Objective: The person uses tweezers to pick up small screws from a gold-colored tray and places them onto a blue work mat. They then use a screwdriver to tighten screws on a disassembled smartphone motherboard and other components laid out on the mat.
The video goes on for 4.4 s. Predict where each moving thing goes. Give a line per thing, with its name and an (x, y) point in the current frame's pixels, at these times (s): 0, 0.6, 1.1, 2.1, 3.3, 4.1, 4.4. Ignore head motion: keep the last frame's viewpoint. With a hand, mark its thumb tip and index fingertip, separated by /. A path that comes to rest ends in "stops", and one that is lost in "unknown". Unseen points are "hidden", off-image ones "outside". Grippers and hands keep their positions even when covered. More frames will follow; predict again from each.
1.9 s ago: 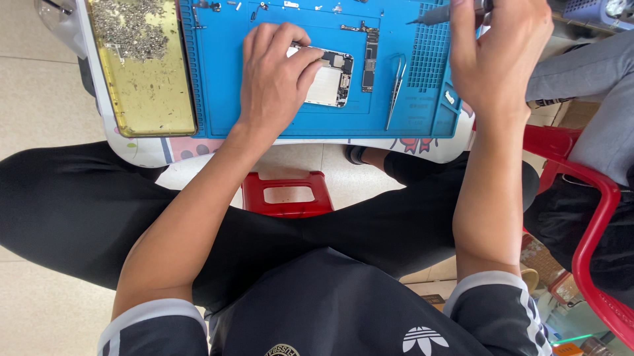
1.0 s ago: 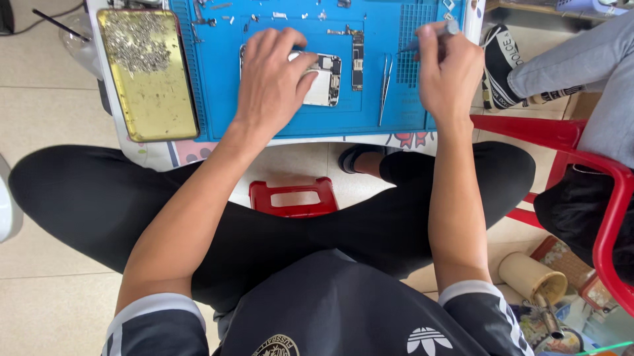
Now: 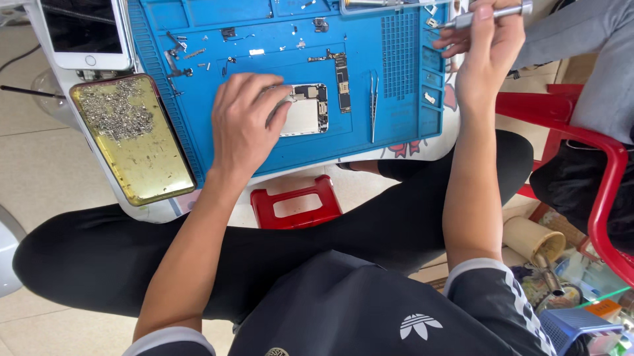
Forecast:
gray precision screwdriver: (480, 17) (452, 33) (440, 33) (398, 38) stops
left hand: (290, 101)/(290, 91) (295, 97)/(299, 93) (283, 99)/(303, 89) (292, 106)/(310, 92) stops
right hand: (486, 11)/(471, 13) (469, 27)/(451, 23) (438, 28)/(421, 27) (383, 35)/(381, 38) stops

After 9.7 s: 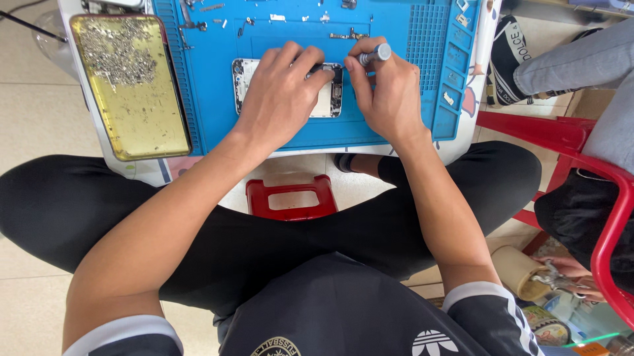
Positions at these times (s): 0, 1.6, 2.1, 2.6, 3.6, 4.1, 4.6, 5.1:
curved metal tweezers: hidden (392, 95) (392, 95) (400, 94) (379, 96) (373, 90) (368, 87) (372, 83)
left hand: (317, 74)/(328, 69) (340, 125)/(331, 66) stops

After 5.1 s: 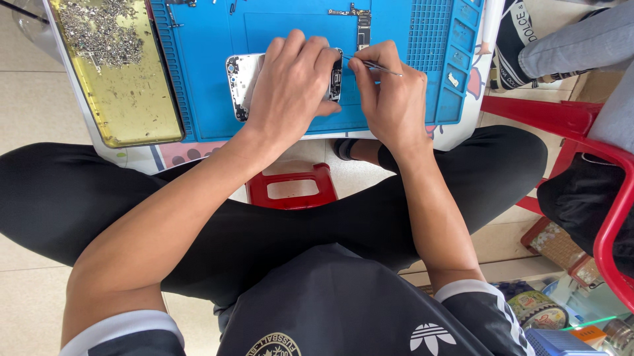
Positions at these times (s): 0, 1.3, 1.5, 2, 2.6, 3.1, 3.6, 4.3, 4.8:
curved metal tweezers: (372, 65) (371, 62) (366, 64) (384, 60) (385, 62) (360, 66) stops
right hand: (354, 63)/(361, 61) (353, 58)/(360, 58) (349, 59)/(358, 61) (366, 54)/(367, 53) (380, 60)/(378, 43) (358, 65)/(357, 64) stops

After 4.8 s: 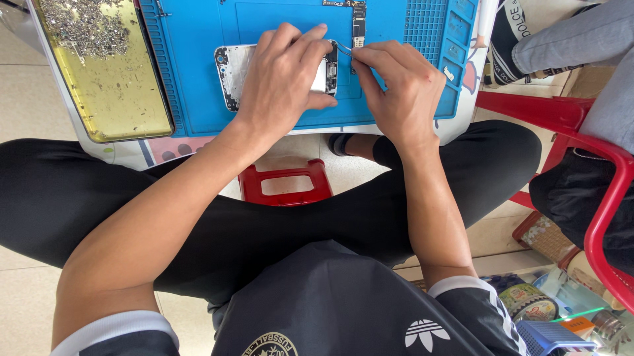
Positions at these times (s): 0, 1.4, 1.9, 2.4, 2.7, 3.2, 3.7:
curved metal tweezers: (358, 56) (365, 59) (386, 45) (387, 45) (377, 39) (369, 62) (394, 14)
open smartphone housing: (276, 75) (276, 75) (289, 48) (294, 57) (290, 51) (290, 56) (264, 59)
left hand: (335, 106)/(325, 46) (336, 106)/(325, 45) (352, 83)/outside (364, 95)/(346, 4) (352, 66)/(328, 2) (331, 38)/outside (318, 42)/(320, 7)
right hand: (357, 56)/(355, 52) (360, 53)/(359, 49) (379, 41)/(378, 32) (379, 42)/(377, 28) (377, 46)/(365, 32) (343, 65)/(371, 95) (404, 49)/(394, 23)

